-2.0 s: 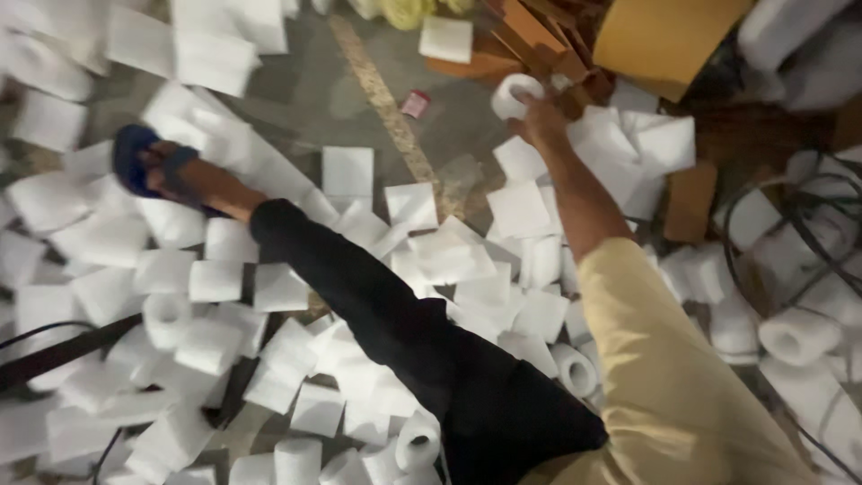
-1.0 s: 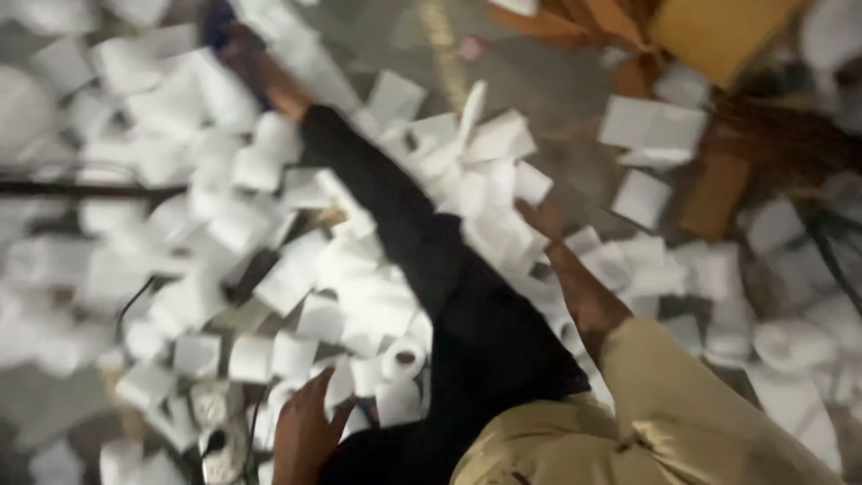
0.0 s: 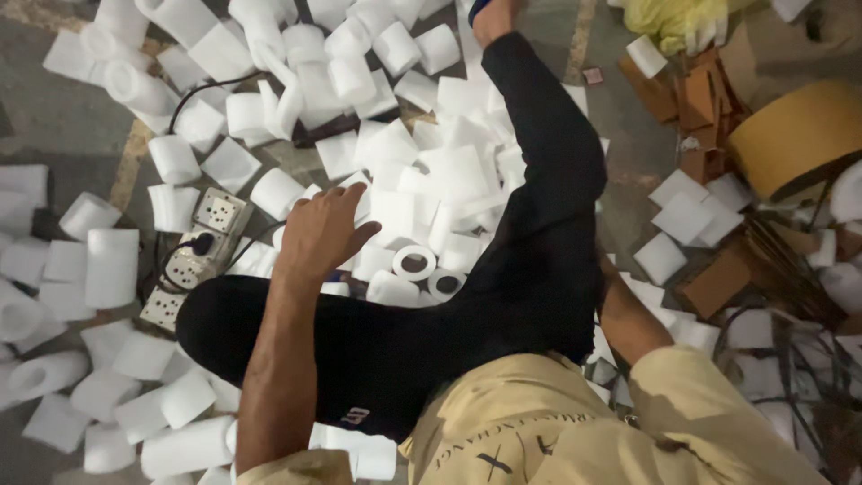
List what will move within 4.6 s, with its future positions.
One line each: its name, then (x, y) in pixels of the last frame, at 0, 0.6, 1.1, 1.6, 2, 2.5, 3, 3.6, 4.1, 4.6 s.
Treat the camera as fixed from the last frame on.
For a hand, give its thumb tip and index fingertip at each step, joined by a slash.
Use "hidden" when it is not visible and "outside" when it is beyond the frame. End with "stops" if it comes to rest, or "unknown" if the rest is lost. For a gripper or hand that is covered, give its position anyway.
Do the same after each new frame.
white foam tube: hidden (418, 193) (339, 151) (333, 136) (324, 115) (273, 58) outside (343, 43) (319, 63) (252, 8)
white foam square: hidden (462, 162) (441, 147) (378, 122) (371, 99) (348, 52) (314, 5) (390, 20) (361, 37) (331, 6)
left hand: (377, 229)/(361, 188) (429, 228)/(415, 142) (337, 168)/(305, 108) (353, 165)/(284, 98) (350, 138)/(280, 83) (298, 69)/(234, 24) outside (358, 93)/(311, 22) (334, 95)/(274, 39) (263, 12)/outside
right hand: (555, 204)/(559, 207) (451, 191)/(446, 168) (439, 183)/(453, 111) (381, 118)/(372, 82) (372, 113)/(360, 88) (362, 33)/(336, 44) outside (414, 22)/(374, 37) (390, 41)/(362, 17) outside

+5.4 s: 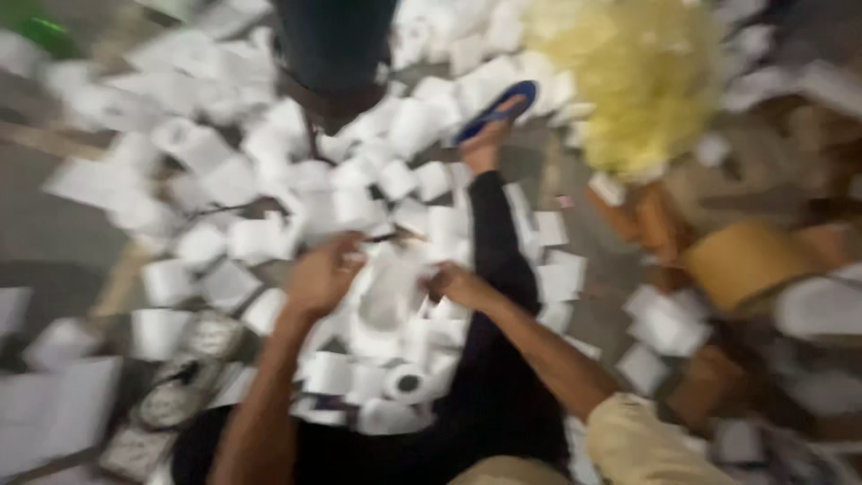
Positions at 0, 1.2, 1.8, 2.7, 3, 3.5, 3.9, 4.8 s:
white foam tube: hidden hidden (362, 277) (327, 207) (294, 170) (363, 242) (365, 253) (304, 176)
white foam square: hidden (436, 287) (402, 279) (373, 195) (354, 183) (390, 227) (397, 235) (360, 182)
left hand: (365, 260)/(353, 238) (309, 321)/(299, 314) (362, 291)/(333, 253) (343, 213)/(303, 185) (310, 172)/(268, 149) (379, 264)/(341, 224) (367, 267)/(327, 219) (307, 179)/(274, 155)
right hand: (441, 262)/(434, 266) (465, 269)/(424, 270) (413, 278)/(403, 247) (391, 189)/(362, 203) (363, 153)/(340, 159) (418, 232)/(387, 226) (414, 271)/(399, 210) (374, 159)/(349, 162)

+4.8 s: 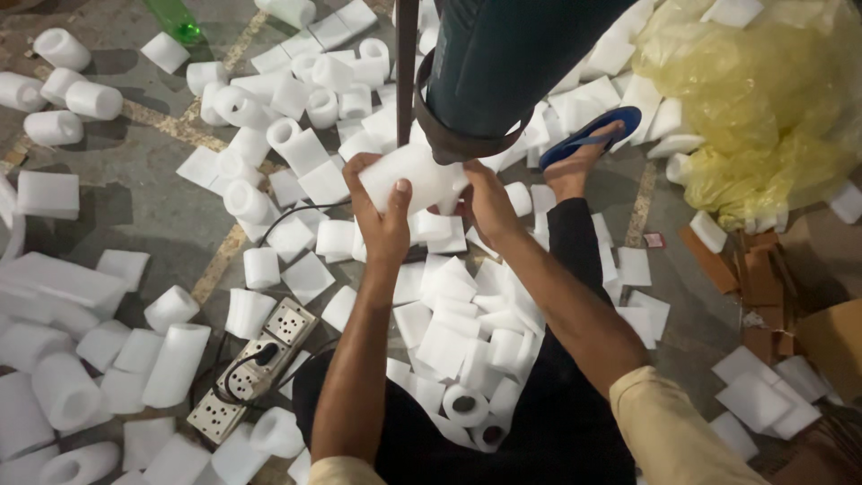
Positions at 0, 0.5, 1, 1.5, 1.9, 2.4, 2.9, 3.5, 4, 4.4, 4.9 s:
white foam tube: (400, 179) (427, 222) hidden hidden hidden hidden hidden hidden hidden hidden hidden
white foam square: (451, 185) (455, 202) hidden hidden hidden hidden hidden hidden hidden hidden hidden
white foam tube: hidden hidden hidden hidden hidden (458, 266) (435, 234) (389, 152) (448, 232) (467, 246) (434, 236)
white foam square: hidden hidden hidden hidden (476, 317) (498, 267) (471, 222) (442, 166) (476, 212) (504, 235) (471, 218)
left hand: (403, 183)/(374, 157) (441, 236)/(401, 206) (385, 316)/(375, 307) (394, 380)/(398, 353) (431, 335)/(409, 323) (463, 280)/(421, 242) (455, 257)/(403, 206) (406, 163)/(353, 123) (458, 258)/(413, 197) (463, 277)/(447, 223) (443, 248)/(407, 206)
right hand: (468, 162)/(442, 163) (460, 230)/(449, 210) (617, 212)/(609, 203) (440, 344)/(432, 315) (493, 312)/(493, 292) (510, 276)/(500, 241) (482, 231)/(459, 219) (454, 134)/(428, 138) (490, 233)/(473, 204) (550, 241)/(500, 205) (487, 232)/(469, 196)

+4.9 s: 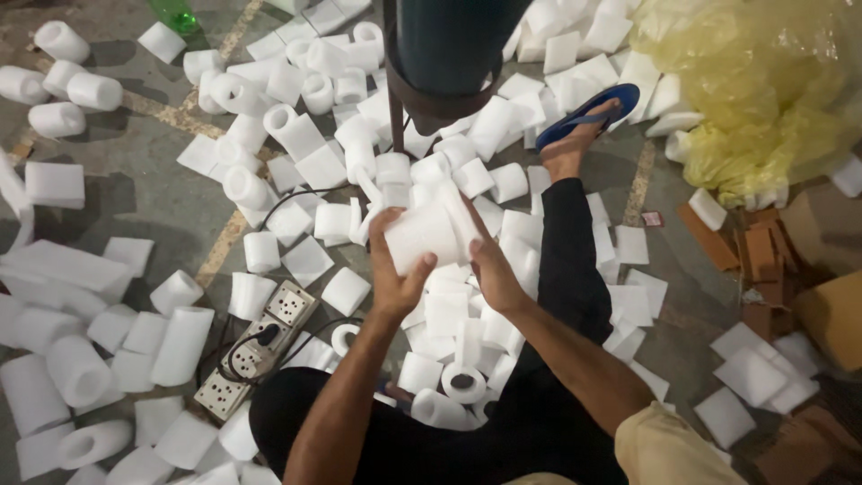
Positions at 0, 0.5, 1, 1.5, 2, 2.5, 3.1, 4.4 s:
white foam tube: (422, 238) (391, 164) (418, 217) hidden hidden hidden hidden hidden
white foam square: (459, 220) (444, 168) (449, 195) hidden hidden hidden hidden hidden
white foam tube: (346, 339) (346, 339) (346, 339) (353, 339) (359, 339) (426, 244) (413, 240) (410, 217)
white foam square: hidden hidden hidden hidden (446, 302) (490, 239) (454, 232) (449, 206)
left hand: (431, 251)/(394, 209) (398, 172)/(363, 140) (435, 235)/(391, 197) (371, 315)/(359, 291) (373, 349)/(357, 316) (417, 251)/(397, 209) (428, 251)/(388, 209) (431, 238)/(385, 193)
right hand: (475, 234)/(459, 198) (461, 148)/(438, 140) (449, 228)/(455, 196) (590, 182)/(584, 165) (435, 328)/(430, 317) (486, 259)/(498, 224) (467, 260)/(459, 215) (483, 216)/(445, 206)

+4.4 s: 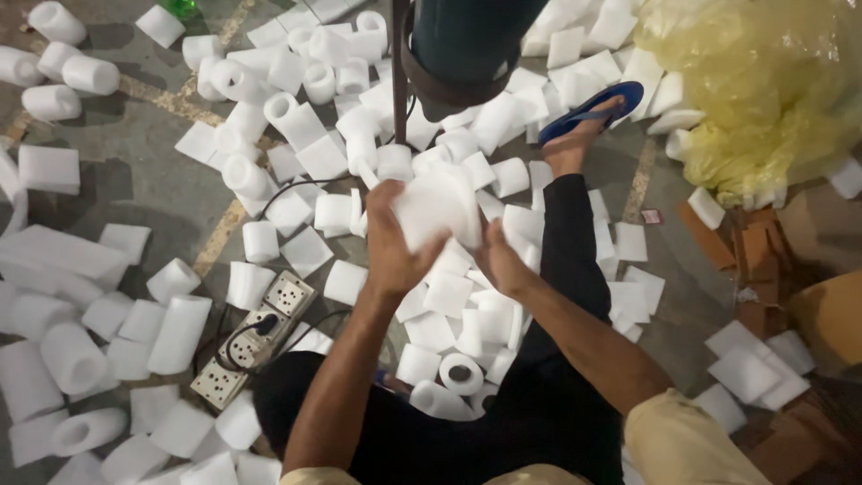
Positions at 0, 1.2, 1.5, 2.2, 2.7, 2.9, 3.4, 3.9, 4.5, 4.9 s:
white foam tube: (428, 213) (392, 152) (396, 163) hidden hidden hidden hidden hidden hidden hidden
white foam square: (461, 202) (444, 159) (443, 167) hidden hidden hidden hidden hidden hidden hidden
white foam tube: (345, 282) (345, 282) (345, 282) (352, 282) (356, 282) (368, 288) (401, 245) (456, 236) (437, 250) (420, 238)
white foam square: hidden hidden hidden hidden hidden (463, 295) outside outside (493, 262) (470, 229)
left hand: (446, 234)/(402, 187) (403, 158)/(364, 128) (409, 165)/(370, 139) (380, 229)/(358, 218) (374, 282)/(339, 265) (386, 279)/(348, 264) (407, 263)/(377, 231) (449, 249)/(428, 210) (415, 250)/(421, 215) (426, 245)/(389, 204)
right hand: (496, 213)/(456, 201) (470, 139)/(440, 134) (462, 157)/(434, 151) (650, 160)/(636, 153) (452, 304)/(444, 270) (452, 297)/(446, 282) outside (682, 474)/(703, 467) (481, 311)/(502, 235) (477, 257)/(479, 198)

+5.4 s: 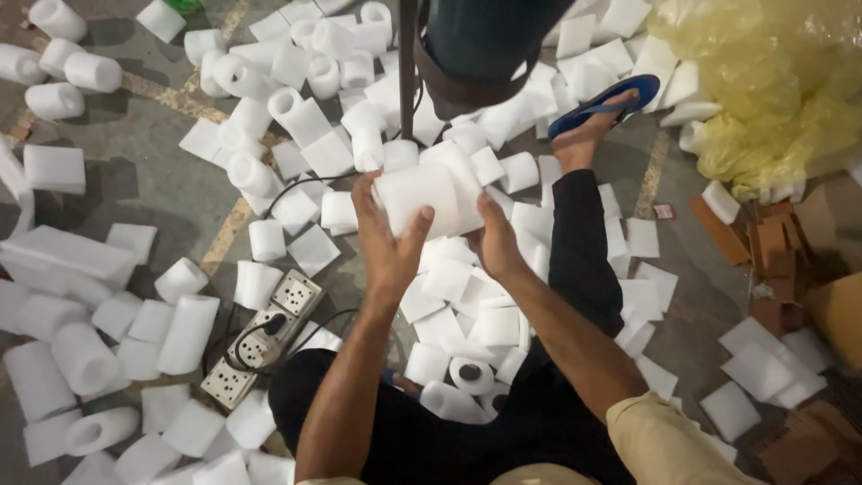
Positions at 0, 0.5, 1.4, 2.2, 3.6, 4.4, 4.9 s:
white foam tube: (415, 201) (388, 130) (446, 223) (401, 142) hidden hidden hidden
white foam square: (461, 185) (444, 142) (477, 208) (450, 146) hidden hidden hidden
white foam square: hidden hidden hidden hidden hidden (494, 295) (513, 282)
white foam square: hidden hidden hidden hidden hidden (467, 325) (503, 330)
left hand: (427, 208)/(378, 171) (395, 131)/(348, 108) (449, 241)/(408, 191) (413, 160)/(372, 123) (390, 234)/(375, 209) (466, 259)/(452, 242) (496, 305)/(487, 293)
right hand: (484, 195)/(456, 183) (461, 127)/(433, 124) (497, 238)/(477, 178) (464, 124)/(441, 121) (439, 304)/(437, 293) (511, 302)/(514, 285) (530, 297)/(545, 269)

